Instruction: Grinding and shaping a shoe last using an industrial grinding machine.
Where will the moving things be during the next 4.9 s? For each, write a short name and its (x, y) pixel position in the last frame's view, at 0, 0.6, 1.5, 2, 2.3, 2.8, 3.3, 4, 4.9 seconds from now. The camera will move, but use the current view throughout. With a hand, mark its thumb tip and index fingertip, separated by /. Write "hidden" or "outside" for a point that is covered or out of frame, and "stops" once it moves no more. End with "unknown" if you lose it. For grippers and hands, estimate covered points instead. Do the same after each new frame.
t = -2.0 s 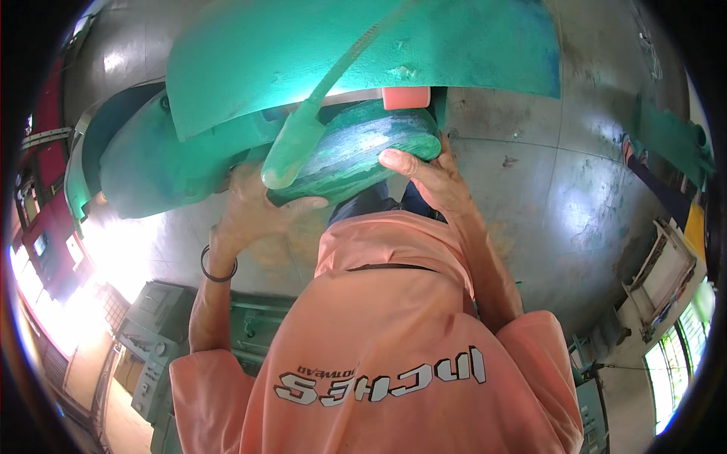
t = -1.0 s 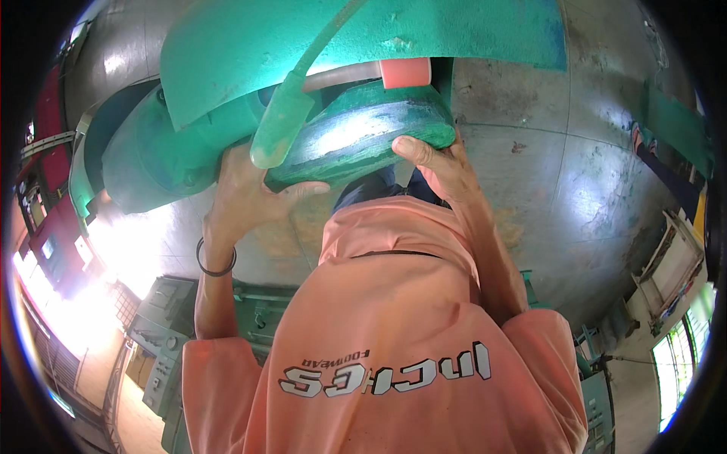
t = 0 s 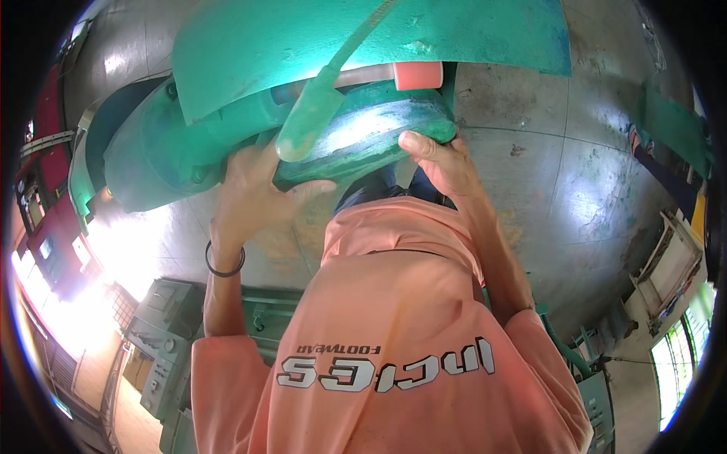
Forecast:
green shoe last: (363, 134) (372, 144) (415, 163) (412, 160) (412, 159) (420, 154) (432, 139) (430, 145) (414, 168)
left hand: (328, 194)/(306, 132) (351, 202)/(327, 144) (425, 192)/(411, 124) (429, 190)/(401, 123) (425, 186)/(401, 123) (443, 194)/(423, 132) (455, 150)/(418, 84) (455, 154)/(419, 89) (422, 144)/(415, 120)
right hand: (404, 141)/(400, 113) (394, 146)/(395, 112) (441, 246)/(460, 189) outside outside (416, 197)/(425, 124) (415, 178)/(428, 120) (416, 184)/(430, 123) (431, 121)/(422, 127)

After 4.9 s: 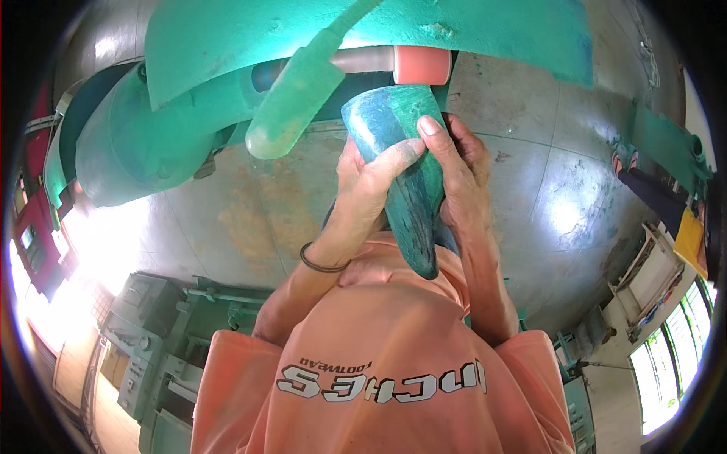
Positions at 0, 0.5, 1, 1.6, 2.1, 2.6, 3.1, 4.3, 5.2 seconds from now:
green shoe last: (407, 170) (409, 173) (416, 174) (426, 155) (460, 136) (456, 138) (446, 137) (413, 179) (413, 181)
left hand: (418, 146)/(410, 120) (426, 150)/(410, 120) (434, 148)/(412, 116) (440, 169)/(421, 123) (457, 146)/(441, 98) (460, 148)/(432, 96) (460, 154)/(426, 95) (364, 202)/(368, 182) (370, 195)/(373, 181)
right hand: (430, 121)/(418, 128) (437, 123)/(421, 124) (447, 123)/(431, 124) (429, 219)/(469, 143) (489, 189)/(474, 109) (484, 192)/(472, 113) (469, 197)/(462, 119) (401, 212)/(412, 136) (399, 211)/(406, 139)

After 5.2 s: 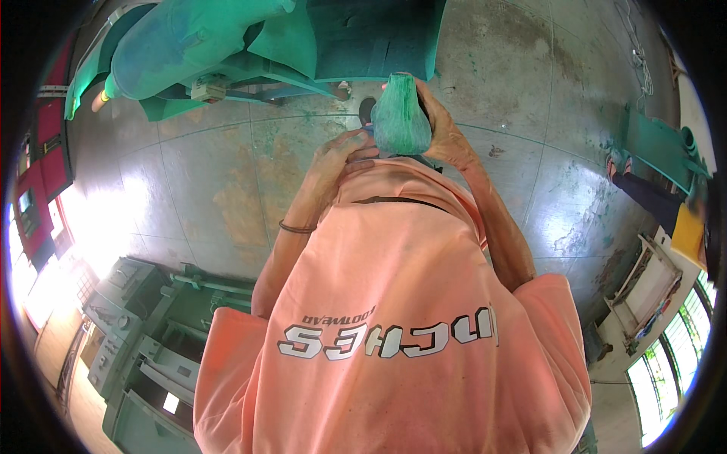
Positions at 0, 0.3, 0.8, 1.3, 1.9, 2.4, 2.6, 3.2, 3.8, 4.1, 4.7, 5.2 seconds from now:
green shoe last: (401, 117) (400, 115) (399, 114) (401, 113) (395, 103) (438, 80) (448, 71) (446, 64) (449, 62) (450, 60) (451, 58) (439, 57)
left hand: (361, 135)/(366, 133) (361, 133)/(365, 132) (359, 133)/(365, 131) (365, 132)/(362, 123) (411, 133)/(384, 55) (433, 88)/(420, 45) (441, 74)/(424, 40) (446, 60)/(424, 35) (446, 59)/(421, 37) (448, 55)/(418, 35) (444, 52)/(406, 30) (431, 51)/(398, 34)
right hand: (387, 147)/(395, 79) (387, 150)/(397, 73) (387, 145)/(395, 78) (390, 146)/(396, 78) (396, 141)/(402, 74) (451, 133)/(475, 96) (462, 113)/(484, 82) (471, 106)/(486, 73) (477, 99)/(489, 65) (480, 96)/(491, 60) (486, 95)/(492, 56) (474, 95)/(476, 52)

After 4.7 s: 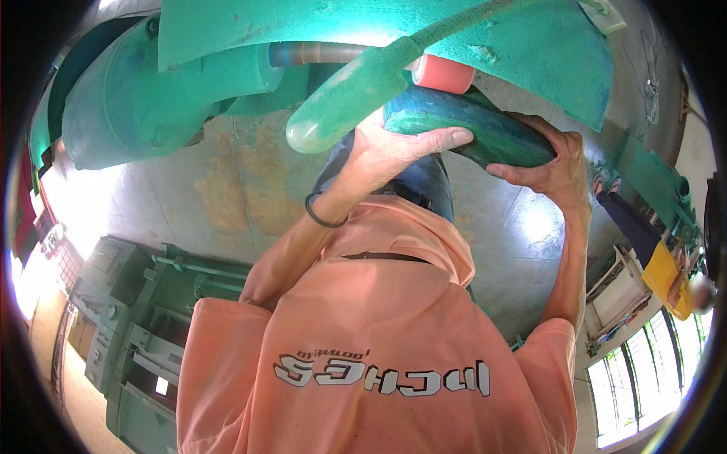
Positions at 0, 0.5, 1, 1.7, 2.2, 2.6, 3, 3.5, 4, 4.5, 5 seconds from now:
green shoe last: (468, 126) (455, 121) (443, 117) (474, 128) (474, 136) (464, 139) (462, 137) (460, 131) (467, 127) (465, 126) (462, 119)
left hand: (464, 139)/(424, 77) (449, 131)/(413, 79) (417, 131)/(398, 85) (460, 136)/(448, 83) (465, 146)/(460, 97) (467, 145)/(457, 100) (465, 148)/(449, 97) (461, 139)/(444, 88) (464, 143)/(440, 82) (462, 137)/(437, 83) (452, 137)/(423, 76)
right hand: (493, 169)/(513, 122) (480, 164)/(496, 116) (468, 156)/(488, 107) (487, 181)/(518, 144) (483, 187)/(514, 155) (464, 190)/(495, 167) (462, 191)/(490, 167) (468, 179)/(495, 151) (481, 176)/(507, 139) (475, 175)/(503, 141) (486, 163)/(510, 120)

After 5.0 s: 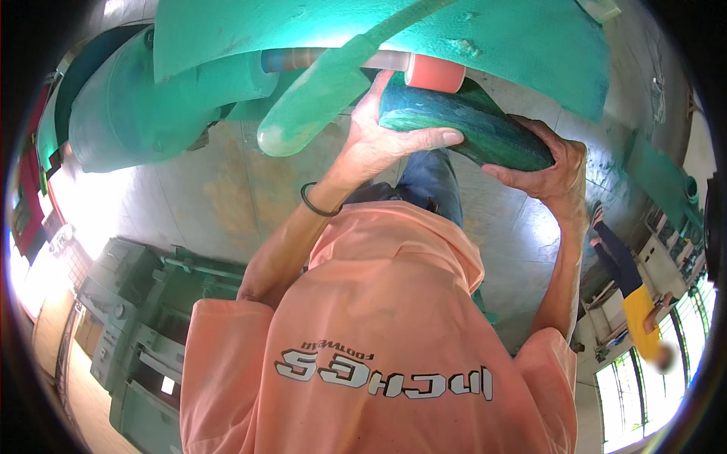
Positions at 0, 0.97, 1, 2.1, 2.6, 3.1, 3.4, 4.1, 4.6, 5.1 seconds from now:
green shoe last: (463, 123) (448, 157) (446, 158) (390, 137) (386, 140) (422, 153) (446, 128) (454, 122) stops
left hand: (453, 140)/(423, 80) (438, 178)/(429, 97) (437, 180)/(429, 97) (371, 170)/(369, 124) (374, 176)/(367, 127) (406, 174)/(387, 95) (417, 141)/(396, 71) (424, 124)/(416, 86) (427, 132)/(406, 79) (427, 133)/(406, 81)
right hand: (488, 167)/(512, 123) (457, 213)/(498, 174) (454, 215)/(496, 175) (375, 157)/(401, 106) (374, 157)/(395, 107) (468, 204)/(487, 156) (541, 177)/(506, 143) (558, 157)/(516, 130) (560, 160)/(519, 133) (562, 162)/(519, 133)

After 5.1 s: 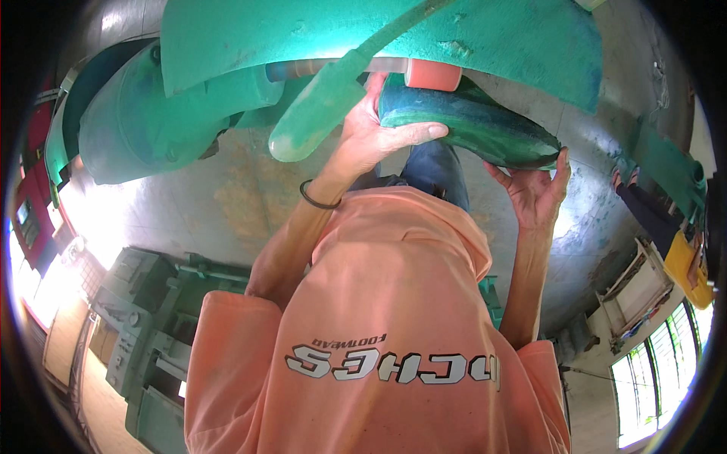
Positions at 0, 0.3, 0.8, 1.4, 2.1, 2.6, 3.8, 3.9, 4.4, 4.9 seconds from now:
green shoe last: (466, 121) (467, 122) (467, 123) (468, 123) (451, 122) (450, 125) (440, 124) (433, 120) (455, 122) (459, 123)
left hand: (437, 131)/(413, 81) (443, 129)/(420, 79) (451, 140)/(413, 81) (447, 140)/(413, 79) (402, 131)/(385, 82) (395, 137)/(378, 84) (382, 135)/(359, 75) (377, 131)/(360, 78) (409, 132)/(396, 80) (416, 132)/(406, 80)
right hand: (569, 153)/(525, 127) (566, 153)/(523, 128) (569, 155)/(523, 131) (565, 155)/(523, 131) (553, 140)/(518, 118) (556, 146)/(521, 122) (547, 142)/(506, 120) (544, 139)/(504, 117) (561, 152)/(524, 128) (566, 160)/(531, 135)

